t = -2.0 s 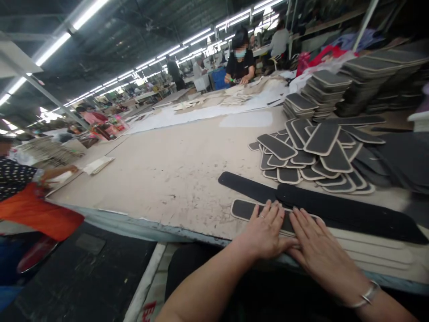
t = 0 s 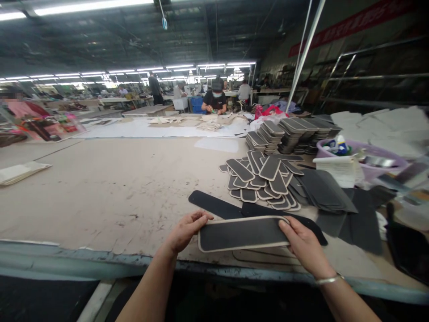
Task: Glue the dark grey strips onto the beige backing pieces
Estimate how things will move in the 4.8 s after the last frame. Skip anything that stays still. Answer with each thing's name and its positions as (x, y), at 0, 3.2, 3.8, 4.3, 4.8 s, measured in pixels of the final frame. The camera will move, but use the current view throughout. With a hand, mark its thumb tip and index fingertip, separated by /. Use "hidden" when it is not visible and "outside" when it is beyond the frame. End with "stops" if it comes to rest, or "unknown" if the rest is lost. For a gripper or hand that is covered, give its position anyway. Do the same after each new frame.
dark grey strip glued on beige backing: (244, 233) (273, 165) stops
dark grey strip: hidden hidden (201, 237) (212, 233) (209, 236)
beige backing piece: hidden (202, 240) (211, 241) stops
right hand: (279, 225)/(277, 223) (207, 253)/(204, 234) (243, 228)/(238, 228) (249, 229)/(250, 237) (241, 230)/(245, 238)

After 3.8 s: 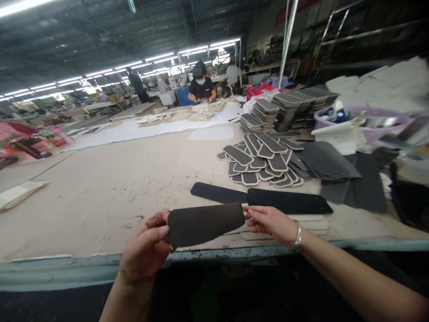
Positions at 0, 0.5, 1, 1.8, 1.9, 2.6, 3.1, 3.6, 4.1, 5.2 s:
dark grey strip: (206, 224) (217, 219) (216, 223) stops
left hand: (168, 227)/(172, 222) (178, 222)/(179, 222) (185, 225)/(179, 233) (184, 228)/(180, 236) (184, 228)/(180, 236) (184, 227)/(179, 236) (185, 228)/(180, 236) (185, 227)/(180, 236) (185, 227)/(178, 230) (232, 234)/(221, 210)
right hand: (247, 209)/(243, 210) (253, 209)/(256, 217) (246, 212)/(251, 219) (245, 215)/(252, 220) (246, 214)/(252, 220) (246, 213)/(252, 220) (246, 214)/(253, 221) (246, 212)/(252, 220) (246, 214)/(257, 222) (227, 254)/(220, 225)

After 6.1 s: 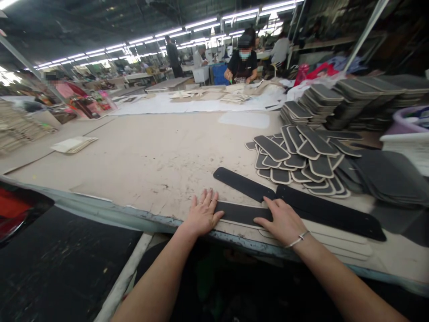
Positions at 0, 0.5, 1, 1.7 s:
dark grey strip: (240, 214) (249, 198) (239, 202) (271, 170)
beige backing piece: (240, 216) (249, 201) (239, 204) (271, 172)
right hand: (257, 217)/(264, 198) (273, 206)/(271, 206) (262, 220)/(265, 232) (307, 193)/(301, 199)

